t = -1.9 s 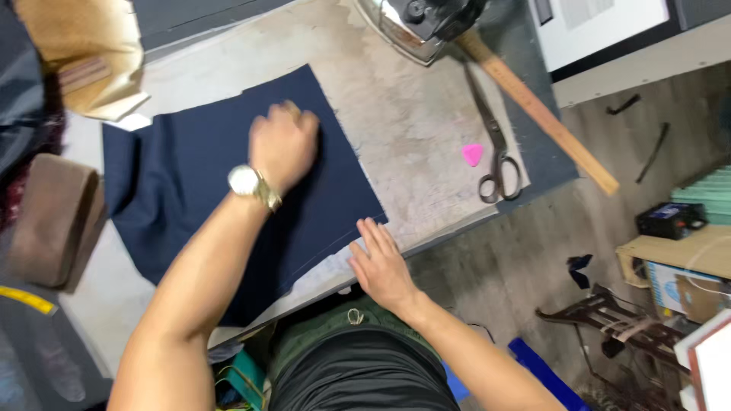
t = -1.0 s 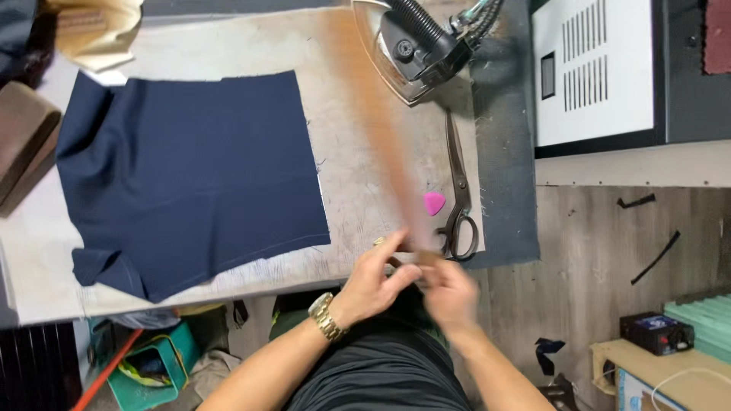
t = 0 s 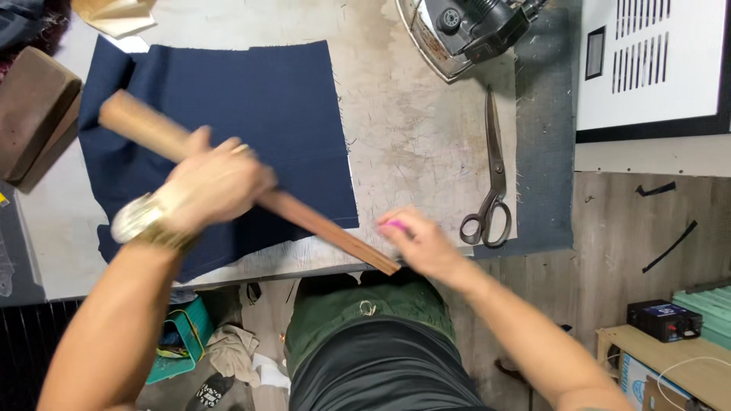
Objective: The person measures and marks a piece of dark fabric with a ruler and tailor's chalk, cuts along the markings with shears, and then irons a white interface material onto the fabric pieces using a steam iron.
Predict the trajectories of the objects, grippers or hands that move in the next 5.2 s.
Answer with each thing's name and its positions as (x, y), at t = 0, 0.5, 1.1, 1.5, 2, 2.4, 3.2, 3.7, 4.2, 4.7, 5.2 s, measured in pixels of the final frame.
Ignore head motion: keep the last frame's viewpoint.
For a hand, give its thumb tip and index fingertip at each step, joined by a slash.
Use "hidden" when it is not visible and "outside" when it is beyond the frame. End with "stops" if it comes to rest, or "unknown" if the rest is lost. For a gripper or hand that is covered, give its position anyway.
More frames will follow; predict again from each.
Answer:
wooden ruler: (249, 185) (329, 136) (332, 130) stops
pink tailor's chalk: (396, 226) (377, 249) (359, 262) stops
left hand: (256, 180)/(267, 191) (339, 207)/(335, 159) (342, 189)/(335, 143) stops
right hand: (382, 229)/(380, 233) (366, 249)/(370, 252) (352, 262)/(357, 259) stops

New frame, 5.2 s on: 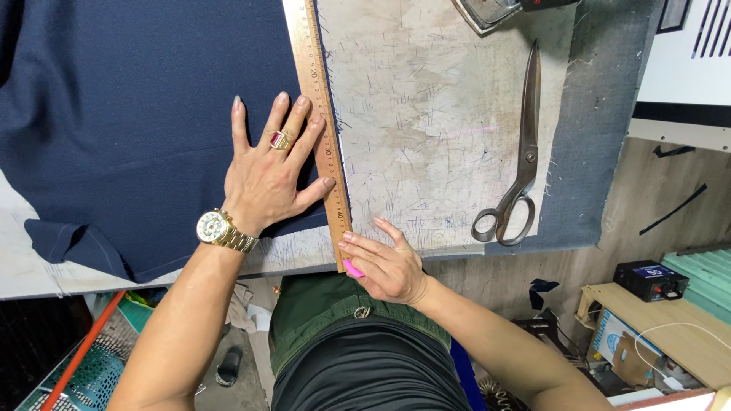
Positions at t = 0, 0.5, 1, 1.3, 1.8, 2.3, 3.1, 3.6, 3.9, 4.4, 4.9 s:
wooden ruler: (320, 116) (320, 115) (317, 105) (314, 105) (316, 96) (307, 86) (305, 84) (306, 84) (307, 84) (311, 95) (316, 104)
pink tailor's chalk: (353, 269) (353, 267) (352, 266) (352, 266) (388, 182) (347, 132) outside outside (315, 14) (341, 143) (340, 130)
left hand: (335, 176)/(327, 117) (335, 177)/(325, 117) (331, 183)/(316, 90) (332, 183)/(314, 87) (333, 181)/(315, 87) (328, 180)/(313, 86) (325, 164)/(313, 89) (326, 174)/(312, 91) (325, 178)/(311, 89) stops
right hand: (344, 269)/(349, 263) (344, 265)/(348, 261) (343, 266)/(347, 263) (342, 267)/(347, 263) (389, 182)/(379, 173) (334, 141)/(347, 134) outside outside (304, 8)/(321, 48) (339, 149)/(333, 145) (343, 137)/(339, 133)

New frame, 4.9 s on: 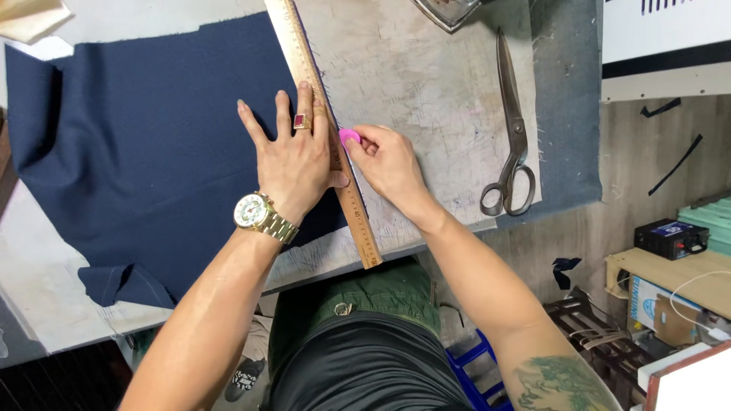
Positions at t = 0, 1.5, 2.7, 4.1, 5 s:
wooden ruler: (324, 119) (407, 152) stops
pink tailor's chalk: (348, 138) (460, 208) stops
large metal tailor's shears: (516, 132) (468, 270) (392, 271) (391, 271) (389, 255)
left hand: (345, 184)/(317, 103) (320, 228)/(323, 219) (348, 225)/(359, 224) stops
right hand: (352, 143)/(348, 141) (477, 312)/(465, 297) (392, 324)/(390, 305) (387, 323)/(390, 318) (382, 304)/(384, 287)

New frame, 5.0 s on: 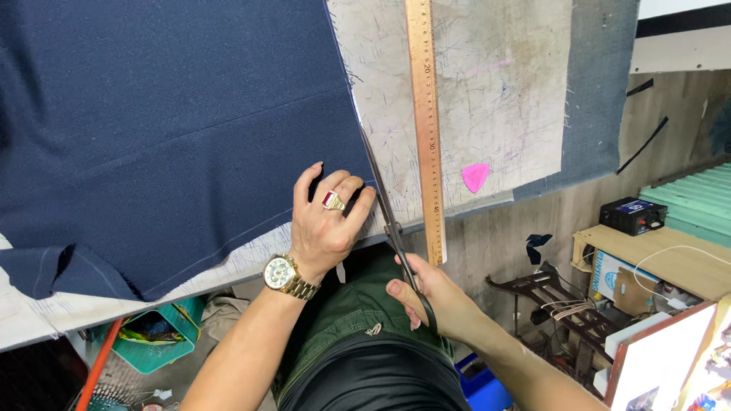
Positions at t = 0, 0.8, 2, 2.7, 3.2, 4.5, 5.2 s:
large metal tailor's shears: (394, 231) (394, 231) (385, 210) (381, 176) (380, 171) (376, 165) (372, 140)
right hand: (389, 285)/(387, 266) (387, 283)/(392, 279) (383, 264)/(381, 254) (374, 235)/(375, 216) (373, 228)/(375, 211) (377, 224)/(370, 219) (361, 198)/(361, 186)

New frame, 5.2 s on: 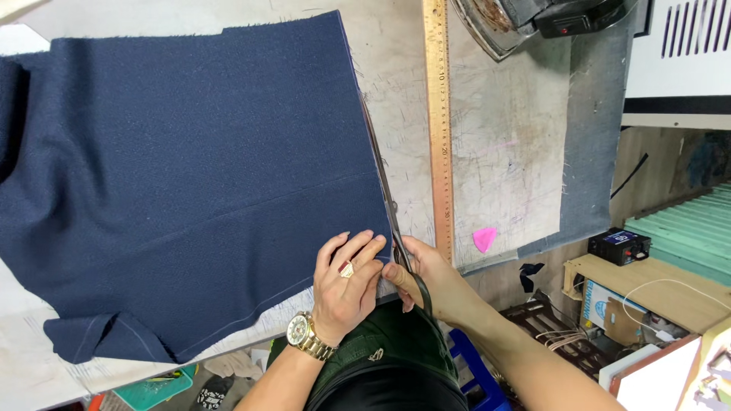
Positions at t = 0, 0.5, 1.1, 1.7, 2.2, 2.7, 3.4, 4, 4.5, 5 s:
large metal tailor's shears: (391, 208) (391, 208) (387, 184) (388, 184) (381, 161) (382, 161) (376, 140) (378, 141) (475, 205) (575, 188)
left hand: (383, 263)/(383, 264) (381, 264)/(382, 266) (376, 271)/(379, 271) (373, 272)/(378, 272) (371, 275)/(373, 273) (371, 278)/(373, 274) (370, 278)/(372, 275) (372, 273)/(374, 274) (409, 76)/(392, 22) (406, 133)/(391, 118)
right hand: (381, 263)/(378, 247) (383, 263)/(380, 254) (378, 244)/(381, 247) (383, 242)/(389, 251) (370, 219)/(380, 226) (376, 219)/(387, 229) (367, 194)/(383, 204) (369, 196)/(383, 207) (456, 251)/(458, 236) (542, 219)/(559, 214)

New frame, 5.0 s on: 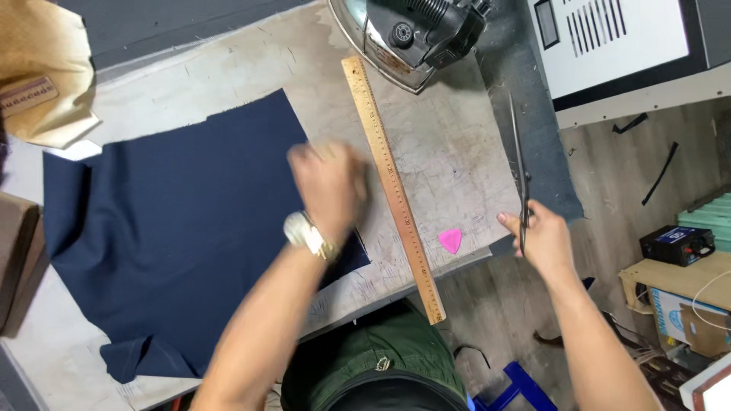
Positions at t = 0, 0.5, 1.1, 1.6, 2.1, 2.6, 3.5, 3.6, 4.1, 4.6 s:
wooden ruler: (394, 191) (394, 191) (396, 196) (248, 246) (230, 302) (234, 300) stops
pink tailor's chalk: (450, 240) (450, 240) (450, 240) (452, 239) (428, 252) (394, 264) (371, 272) (369, 268) (363, 260) (361, 259)
large metal tailor's shears: (524, 183) (520, 168) (519, 210) stops
left hand: (355, 164)/(339, 154) (324, 258)/(324, 252) (396, 268)/(396, 264) (254, 250)/(263, 236) (246, 301)/(249, 284) stops
right hand: (501, 215)/(522, 209) (513, 214)/(526, 192) (430, 307)/(436, 293) (451, 248)/(467, 224) (421, 255)/(420, 253) (395, 272)/(392, 258) (373, 278)/(376, 270) (371, 272)/(372, 267) (365, 264)/(365, 262) (363, 263)/(364, 261)

